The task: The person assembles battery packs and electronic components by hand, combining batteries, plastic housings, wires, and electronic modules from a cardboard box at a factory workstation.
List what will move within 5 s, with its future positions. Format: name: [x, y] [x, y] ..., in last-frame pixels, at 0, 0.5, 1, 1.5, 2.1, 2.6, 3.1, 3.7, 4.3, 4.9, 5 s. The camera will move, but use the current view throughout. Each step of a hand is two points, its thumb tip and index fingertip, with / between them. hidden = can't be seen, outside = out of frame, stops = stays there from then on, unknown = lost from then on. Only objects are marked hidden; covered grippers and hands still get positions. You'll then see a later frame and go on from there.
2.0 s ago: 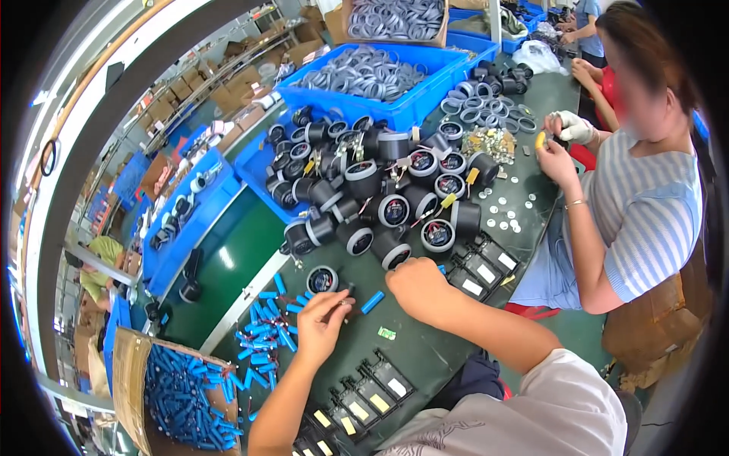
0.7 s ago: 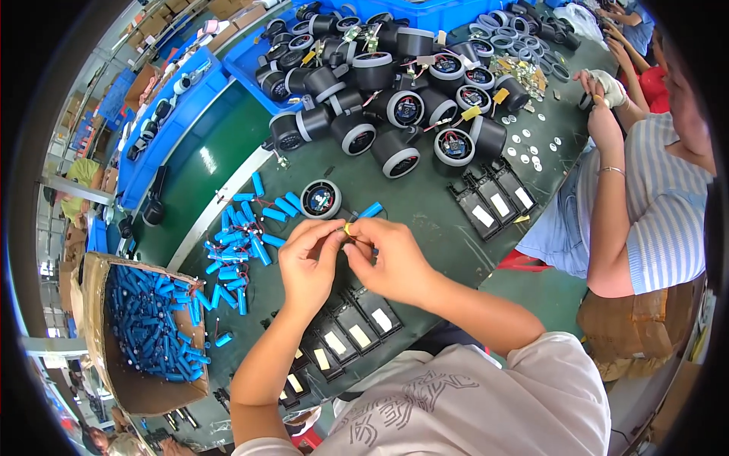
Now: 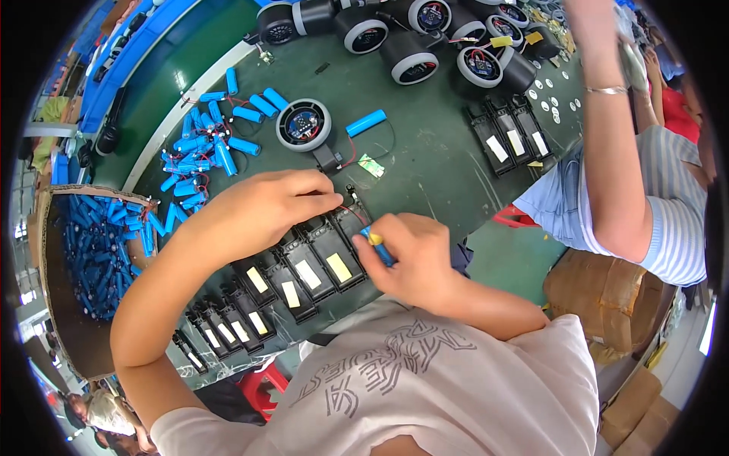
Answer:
black motor head with grey rim and wired circuit board: [303, 124] [294, 113] [322, 51] [162, 85] [141, 60] stops
blue battery with wires: [379, 247] [366, 239] [322, 161] [205, 46] [170, 11] stops
black plastic battery housing: [360, 234] [360, 234] [317, 157] [199, 51] [173, 14] stops
black motor head with grey rim and wired circuit board: [362, 31] [362, 31] [362, 31] [362, 31] [362, 31] [301, 109] [291, 110] [374, 112] [364, 108] [296, 132] [295, 131]
blue battery with wires: [366, 123] hidden hidden hidden hidden hidden hidden [439, 176] [482, 139] [386, 174] [376, 174]
black plastic battery housing: [491, 141] [491, 141] [491, 141] [491, 141] [491, 141] [491, 141] [491, 141] [491, 141] [491, 141] [394, 178] [380, 178]
left hand: [294, 211]/[332, 198] [298, 210]/[327, 199] [244, 164]/[277, 144] [152, 71]/[161, 57] outside [317, 135]/[311, 114] [324, 134]/[325, 115] [394, 142]/[392, 127] [449, 133]/[458, 118] [331, 190]/[349, 174] [316, 188]/[331, 170]
right hand: [360, 237]/[380, 241] [322, 160]/[294, 110] [295, 105]/[308, 46] [338, 146]/[334, 131] [349, 106]/[352, 101] [339, 126]/[339, 113] [341, 132]/[346, 126] [427, 179]/[424, 145] [477, 139]/[492, 140] [336, 150]/[307, 105] [328, 149]/[305, 99]

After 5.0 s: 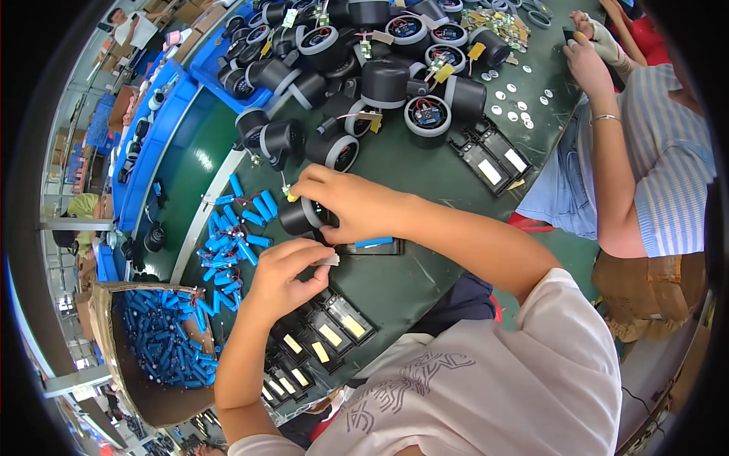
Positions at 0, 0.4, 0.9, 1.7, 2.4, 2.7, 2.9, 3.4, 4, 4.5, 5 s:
black motor head with grey rim and wired circuit board: [303, 215] [213, 239] [147, 217] stops
blue battery with wires: [374, 242] [226, 189] hidden hidden hidden hidden hidden hidden hidden hidden hidden
black plastic battery housing: [376, 246] [229, 196] hidden hidden hidden hidden hidden hidden hidden hidden hidden
bunch of blue wired batteries: [230, 242] [230, 242] [229, 248] [320, 206] stops
black motor head with grey rim and wired circuit board: [252, 125] [252, 125] [252, 125] [252, 125] [257, 124] [236, 164] [233, 186] [234, 252] [236, 245] [268, 254] [325, 201]
blue battery with wires: hidden hidden hidden hidden hidden hidden [258, 154] [266, 284] [266, 283] [303, 258] [390, 182]
left hand: [324, 267]/[330, 252] [181, 209]/[177, 194] [219, 218]/[200, 201] [290, 175]/[283, 165] [249, 168]/[260, 154] [237, 194]/[237, 185] [215, 215]/[216, 206] [252, 270]/[250, 253] [260, 258]/[257, 241] [240, 228]/[238, 210] [343, 142]/[349, 123]
right hand: [327, 231]/[295, 197] [328, 200]/[317, 183] [256, 243]/[236, 221] [401, 219]/[384, 197] [340, 165]/[318, 150] [303, 156]/[302, 151] [250, 133]/[248, 138] [266, 263]/[267, 254] [271, 254]/[267, 249] [250, 222]/[248, 217] [381, 177]/[362, 146]

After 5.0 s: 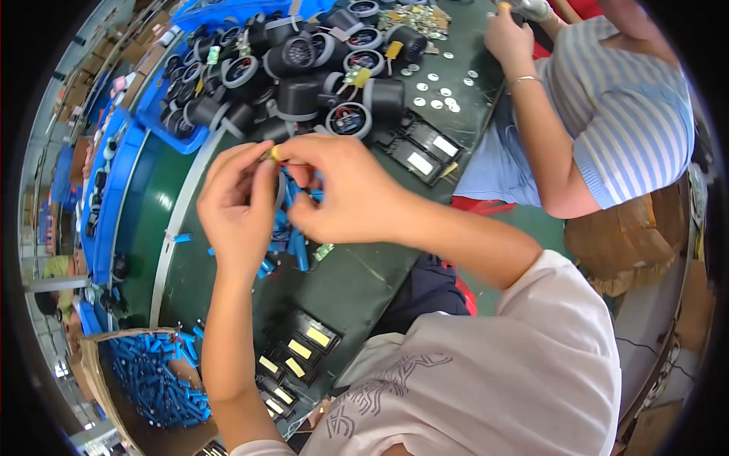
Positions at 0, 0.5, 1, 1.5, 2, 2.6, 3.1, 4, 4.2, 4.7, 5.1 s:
black motor head with grey rim and wired circuit board: [259, 225] [305, 173] [299, 183] [219, 227] [144, 269] [110, 287] stops
blue battery with wires: [316, 194] [433, 159] [419, 176] [244, 182] [140, 239] hidden hidden hidden hidden hidden hidden
black plastic battery housing: [413, 158] [413, 158] [410, 178] [236, 189] [135, 234] hidden hidden hidden hidden hidden hidden
black motor head with grey rim and wired circuit board: [248, 165] [248, 165] [248, 165] [248, 165] [248, 165] [248, 165] [248, 165] [240, 199] [229, 207] [214, 241] [222, 242]
blue battery with wires: hidden hidden hidden hidden hidden hidden hidden [292, 259] [291, 267] [285, 272] [285, 276]
left hand: [268, 165]/[270, 146] [371, 167]/[384, 151] [359, 201]/[378, 182] [190, 205]/[176, 176] [104, 254]/[94, 242] [130, 223]/[120, 213] [306, 143]/[323, 120] [226, 244]/[214, 225] [221, 257]/[211, 231] [203, 247]/[196, 223] [209, 252]/[198, 233]
right hand: [306, 191]/[283, 165] [416, 158]/[432, 155] [399, 169]/[379, 139] [260, 267]/[260, 145] [199, 257]/[184, 213] [175, 245]/[175, 246] [387, 189]/[379, 189] [263, 227]/[260, 217] [246, 236]/[242, 227] [220, 236]/[217, 229] [220, 239]/[222, 232]

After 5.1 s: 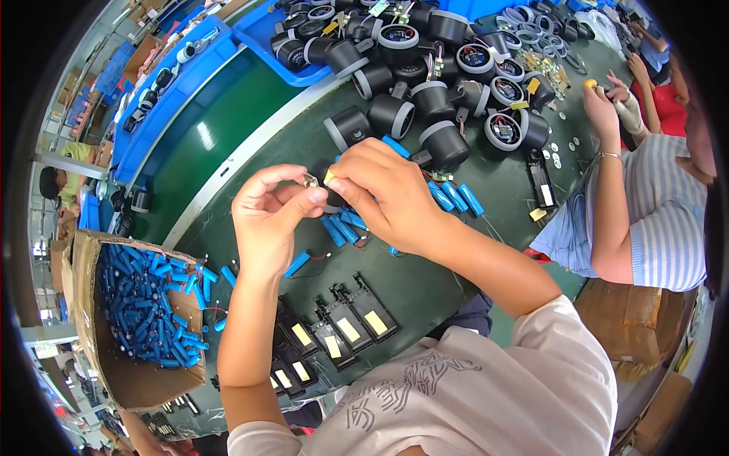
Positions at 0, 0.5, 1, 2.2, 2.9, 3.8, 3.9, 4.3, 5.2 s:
black motor head with grey rim and wired circuit board: [327, 188] [334, 205] hidden [475, 197] [322, 221] hidden hidden hidden hidden
blue battery with wires: [393, 250] [398, 244] [460, 213] [513, 194] hidden hidden hidden hidden hidden
left hand: [312, 193]/[307, 167] [327, 182]/[331, 167] [440, 173]/[451, 161] [487, 174]/[499, 160] [288, 159]/[296, 127] [199, 402]/[195, 400] [181, 399]/[173, 400] [182, 378]/[166, 375] [354, 365]/[322, 317]
right hand: [335, 184]/[339, 178] [351, 182]/[350, 173] [454, 206]/[456, 190] [547, 182]/[551, 142] [347, 174]/[301, 169] [226, 230]/[207, 207] [248, 294]/[220, 287] [283, 334]/[260, 329] [425, 309]/[409, 303]

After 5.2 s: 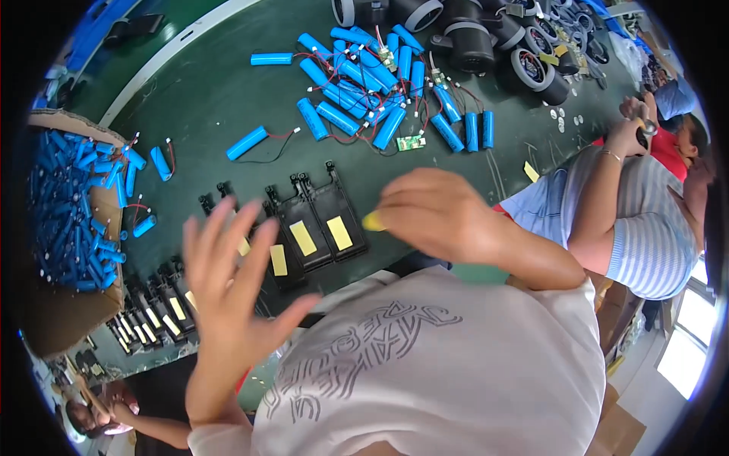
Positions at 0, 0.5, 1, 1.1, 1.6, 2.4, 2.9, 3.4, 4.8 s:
black plastic battery housing: [279, 251] [279, 251] [279, 251] [279, 251] [279, 251] [231, 236] [228, 229] [241, 261] hidden
yellow adhesive backing strip: hidden hidden hidden hidden [274, 263] [274, 263] [266, 261] [258, 258] hidden
left hand: [298, 290]/[264, 220] [325, 258]/[311, 196] [306, 264]/[282, 198] [308, 264]/[284, 198] [288, 305]/[262, 223] [245, 278]/[215, 211] [233, 256]/[218, 210] [255, 315]/[223, 238] [244, 283]/[225, 234]
right hand: [397, 227]/[382, 215] [346, 240]/[340, 235] [319, 267]/[303, 261] [317, 261]/[300, 253] [396, 302]/[379, 293] [257, 251]/[225, 238] [256, 273]/[248, 263] [261, 258]/[231, 231] [263, 306]/[252, 302]

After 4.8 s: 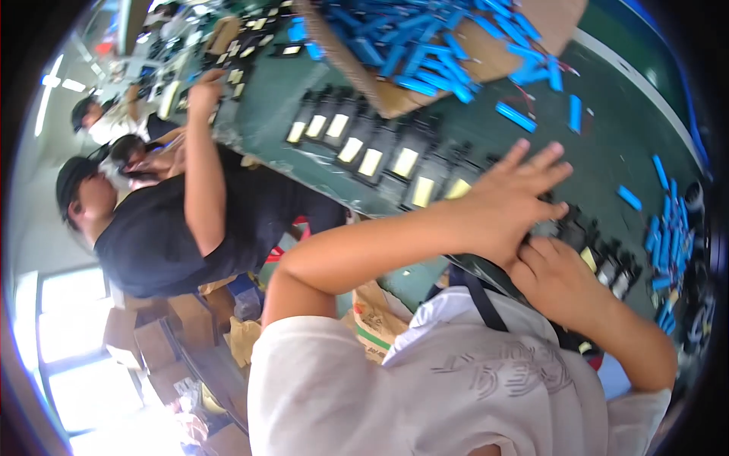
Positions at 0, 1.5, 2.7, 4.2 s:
left hand: [518, 248]/[560, 211] [463, 261]/[521, 203] [571, 263]/[588, 256] [448, 235]/[506, 173]
right hand: [522, 282]/[523, 271] [491, 256]/[495, 241] [556, 400]/[564, 387] [471, 231]/[474, 214]

